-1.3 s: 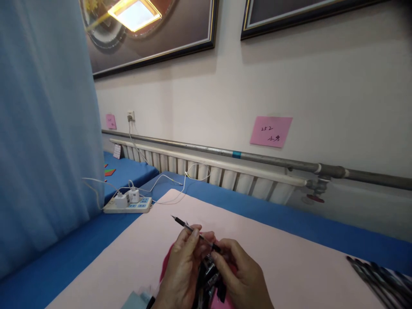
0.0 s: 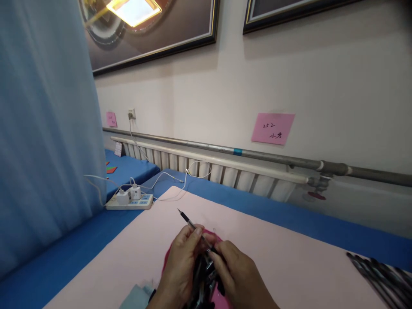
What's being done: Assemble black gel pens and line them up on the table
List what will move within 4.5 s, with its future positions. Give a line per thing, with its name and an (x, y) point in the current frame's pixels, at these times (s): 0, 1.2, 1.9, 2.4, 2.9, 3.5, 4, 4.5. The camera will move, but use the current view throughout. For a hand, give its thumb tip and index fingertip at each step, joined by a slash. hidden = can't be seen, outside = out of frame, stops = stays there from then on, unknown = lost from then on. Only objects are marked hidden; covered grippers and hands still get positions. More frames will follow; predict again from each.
black gel pen: (200, 236) (172, 227) (175, 229) (174, 229) (173, 228) (205, 249) (219, 259) (218, 254)
clear pen cap with black clip: hidden hidden hidden hidden hidden (229, 221) (237, 220) (229, 224)
left hand: (202, 226)/(206, 233) (175, 212)/(179, 211) (177, 213)/(182, 213) (176, 212)/(181, 212) (174, 212)/(179, 212) (207, 232)/(213, 241) (222, 242)/(223, 256) (222, 243)/(222, 253)
right hand: (212, 253)/(214, 263) (231, 247)/(223, 234) (214, 255)/(204, 248) (223, 257)/(215, 260) (214, 262)/(203, 262) (234, 225)/(235, 217) (239, 224)/(240, 220) (229, 230)/(230, 222)

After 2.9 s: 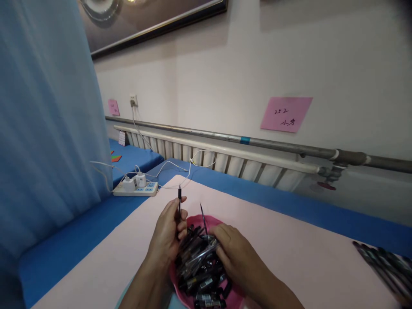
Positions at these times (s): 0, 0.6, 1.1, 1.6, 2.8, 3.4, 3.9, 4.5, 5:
black gel pen: (179, 213) (211, 233) (225, 242) (225, 238) (225, 230) (385, 295) (383, 281) (370, 270) (370, 270)
clear pen cap with black clip: hidden (235, 207) (244, 207) (235, 210) (222, 204) (361, 264) (365, 254) (352, 245) (352, 245)
left hand: (180, 198)/(184, 198) (214, 217)/(219, 226) (228, 227)/(229, 240) (228, 228)/(228, 237) (235, 234)/(227, 225) (254, 259)/(249, 248) (232, 241)/(229, 230) (172, 203)/(174, 202) (182, 221)/(183, 225)
right hand: (219, 245)/(209, 244) (241, 211)/(242, 204) (246, 210)/(247, 206) (236, 216)/(236, 208) (225, 266)/(225, 263) outside (403, 302)/(390, 303) (314, 270)/(322, 290) (211, 229)/(205, 230)

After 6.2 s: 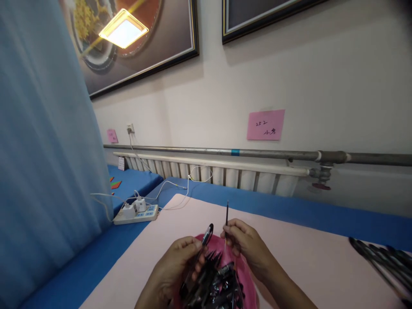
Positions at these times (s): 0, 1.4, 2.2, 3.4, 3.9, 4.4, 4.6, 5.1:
black gel pen: (196, 261) (199, 242) (184, 271) (193, 256) (195, 254) (197, 255) (197, 255) (209, 251)
clear pen cap with black clip: (208, 234) (197, 215) (149, 226) (170, 237) stops
left hand: (205, 241)/(204, 253) (193, 223)/(198, 224) (156, 221)/(157, 220) (180, 223)/(183, 223) (181, 222)/(184, 221) (180, 222)/(183, 221) (181, 222)/(184, 221) (178, 220)/(180, 222)
right hand: (225, 226)/(225, 233) (197, 251)/(198, 260) (195, 287)/(197, 293) (199, 251)/(194, 263) (198, 248)/(192, 260) (196, 252)/(197, 261) (197, 246)/(194, 253) (204, 243)/(201, 250)

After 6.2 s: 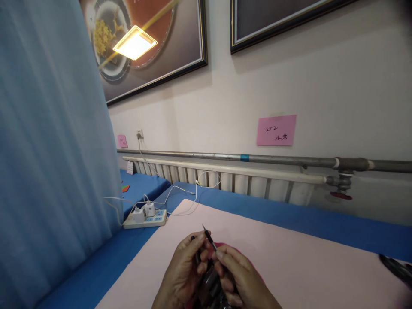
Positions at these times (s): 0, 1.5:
black gel pen: (220, 257) (217, 270)
clear pen cap with black clip: (196, 250) (186, 250)
left hand: (206, 234)/(208, 235) (192, 233)/(197, 229)
right hand: (215, 249)/(215, 257) (215, 267)/(218, 277)

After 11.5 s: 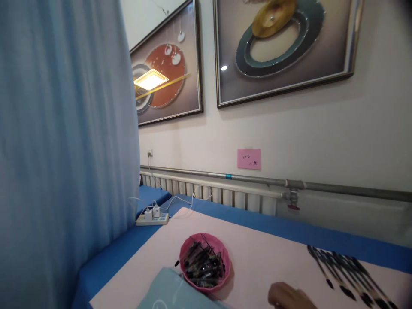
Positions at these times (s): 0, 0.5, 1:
right hand: (288, 297)/(279, 291) (202, 229)/(199, 233) (225, 225)/(222, 227)

